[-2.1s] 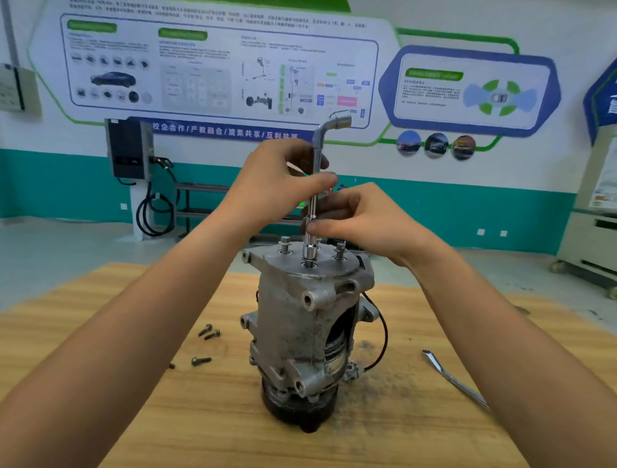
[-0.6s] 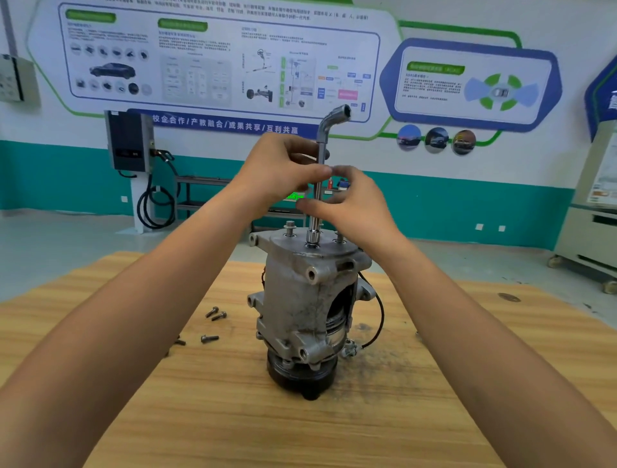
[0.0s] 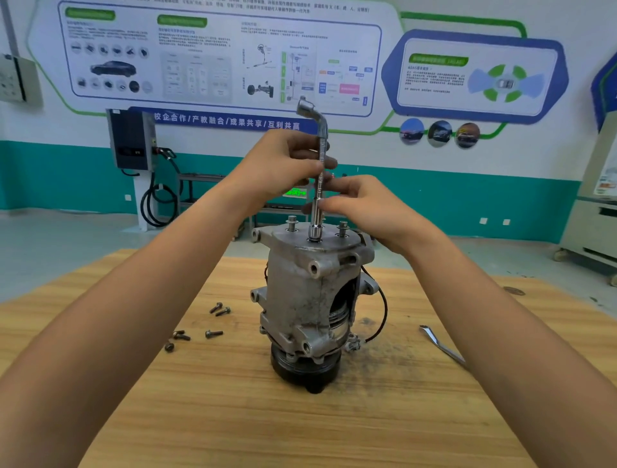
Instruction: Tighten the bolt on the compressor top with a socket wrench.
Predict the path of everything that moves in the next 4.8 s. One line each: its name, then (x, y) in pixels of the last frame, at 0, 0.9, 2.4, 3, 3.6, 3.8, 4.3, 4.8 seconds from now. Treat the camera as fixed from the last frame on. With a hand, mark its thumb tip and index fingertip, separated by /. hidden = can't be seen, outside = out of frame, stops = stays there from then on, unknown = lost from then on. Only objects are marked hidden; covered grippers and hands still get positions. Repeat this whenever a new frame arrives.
L-shaped chrome socket wrench: (320, 170) (324, 169) (319, 172) (283, 156) (298, 163) (292, 163) (294, 160) (295, 167)
left hand: (323, 165)/(332, 149) (329, 162)/(332, 137) (303, 86)/(325, 126) (251, 74)/(277, 105) (300, 97)/(312, 117) (294, 113)/(304, 133) (317, 147)/(313, 145) (305, 159)/(304, 155)
right hand: (311, 202)/(300, 191) (312, 201)/(303, 187) (298, 260)/(361, 194) (301, 262)/(348, 210) (315, 176)/(311, 195) (300, 186)/(297, 200) (291, 185)/(280, 181) (294, 196)/(287, 196)

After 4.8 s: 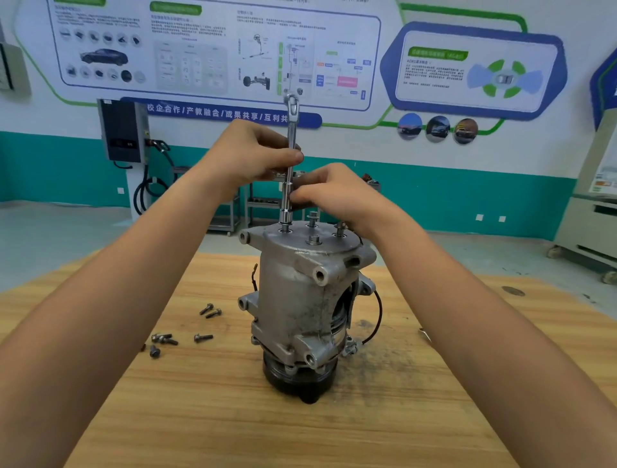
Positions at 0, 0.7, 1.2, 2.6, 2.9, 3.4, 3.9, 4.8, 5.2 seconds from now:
left hand: (301, 153)/(299, 149) (303, 160)/(299, 145) (298, 151)/(298, 136) (299, 158)/(306, 137) (311, 135)/(296, 129) (313, 124)/(304, 114) (308, 118)/(300, 118) (311, 138)/(304, 136) (304, 107)/(295, 111)
right hand: (288, 194)/(281, 193) (264, 184)/(283, 190) (288, 187)/(277, 179) (275, 195)/(280, 190) (270, 195)/(287, 191) (266, 192)/(286, 192) (265, 185)/(271, 184) (269, 188)/(282, 183) (274, 190)/(271, 186)

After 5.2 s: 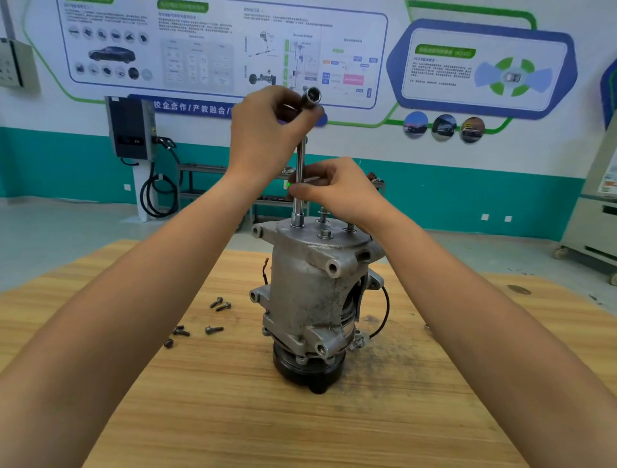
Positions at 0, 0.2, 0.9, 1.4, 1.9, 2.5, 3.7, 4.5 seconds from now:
L-shaped chrome socket wrench: (301, 158) (305, 158) (360, 149) (361, 161) (362, 154) (360, 156) (363, 160) (362, 163)
left hand: (318, 105)/(309, 109) (319, 106)/(321, 110) (377, 97)/(376, 99) (387, 154)/(379, 151) (372, 156)/(376, 145) (365, 151)/(369, 140) (373, 149)/(370, 130) (381, 150)/(371, 145)
right hand: (287, 186)/(284, 182) (285, 180)/(288, 176) (341, 169)/(345, 166) (340, 187)/(352, 182) (341, 187)/(345, 187) (346, 178)/(335, 178) (351, 169)/(350, 173) (346, 183)/(343, 192)

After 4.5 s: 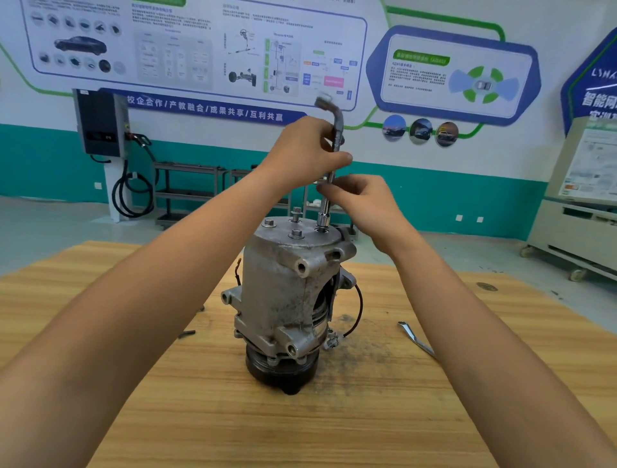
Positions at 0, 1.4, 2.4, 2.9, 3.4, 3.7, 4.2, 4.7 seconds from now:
L-shaped chrome socket wrench: (334, 163) (331, 168) (333, 168) (328, 167) (329, 168) (330, 149) (305, 156) (305, 153)
left hand: (351, 151)/(342, 146) (347, 155)/(348, 143) (340, 154)/(345, 144) (334, 130)/(338, 137) (336, 120)/(350, 124) (339, 98)/(351, 105) (315, 107)/(323, 112) (322, 146)/(320, 143)
right hand: (318, 183)/(315, 192) (323, 195)/(309, 185) (322, 194)/(310, 187) (314, 194)/(310, 190) (321, 192)/(310, 186) (315, 168)/(310, 167) (294, 167)/(289, 170) (289, 183)/(301, 184)

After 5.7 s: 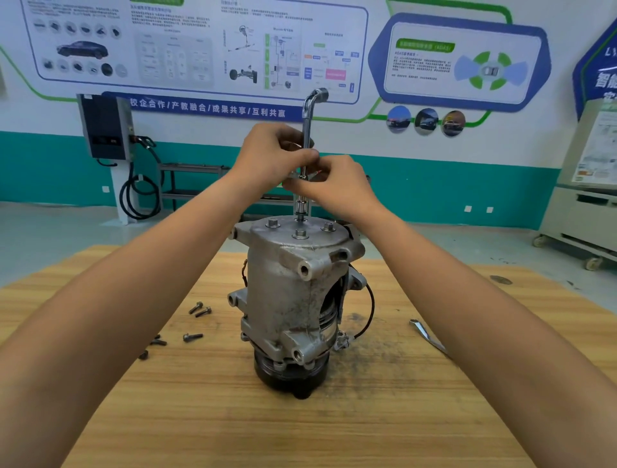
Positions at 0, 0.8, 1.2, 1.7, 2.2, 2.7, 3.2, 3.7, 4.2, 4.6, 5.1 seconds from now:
left hand: (314, 152)/(313, 140) (321, 149)/(319, 142) (321, 148)/(309, 154) (315, 157)/(311, 156) (319, 163)/(311, 163) (309, 166)/(309, 161) (320, 150)/(316, 145) (322, 150)/(320, 149) (313, 153)/(311, 138) (318, 159)/(308, 155) (324, 99)/(324, 122)
right hand: (284, 177)/(293, 173) (290, 182)/(305, 188) (291, 184)/(298, 189) (278, 195)/(299, 194) (292, 192)/(302, 192) (290, 187)/(299, 192) (294, 188)/(293, 187) (299, 183)/(292, 180) (304, 192)/(289, 193) (286, 192)/(299, 191) (301, 193)/(291, 186)

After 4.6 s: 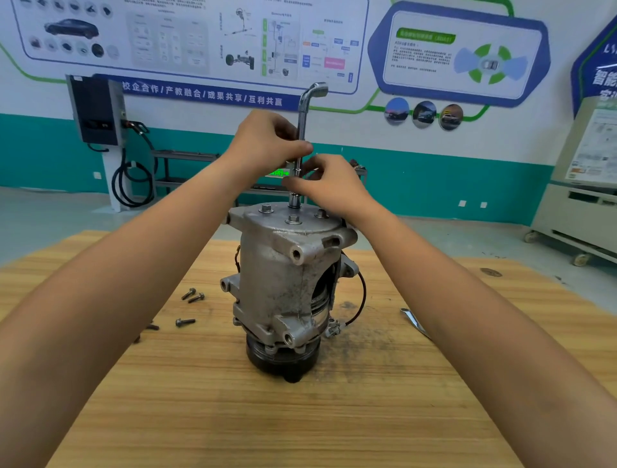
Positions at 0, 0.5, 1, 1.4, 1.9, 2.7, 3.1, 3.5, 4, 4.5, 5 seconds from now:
L-shaped chrome socket wrench: (300, 145) (299, 143) (301, 143) (302, 140) (313, 148) (277, 91) (456, 224) (480, 338) (475, 343) (467, 352) (467, 352)
left hand: (313, 145)/(304, 141) (320, 82)/(319, 107) (281, 81)/(302, 89) (272, 59)/(296, 82) (293, 70)/(324, 87) (226, 3)/(255, 20) (408, 113)/(412, 137) (179, 204)/(191, 196) (235, 283)/(253, 283) (241, 295)/(241, 300) (230, 278)/(247, 293)
right hand: (281, 178)/(293, 177) (296, 179)/(286, 173) (293, 178)/(297, 183) (316, 209)/(342, 201) (301, 247)/(326, 226) (359, 193)/(370, 177) (450, 252)/(430, 271) (480, 334)/(488, 359) (363, 275)/(382, 244) (310, 279)/(322, 234) (308, 304)/(322, 267)

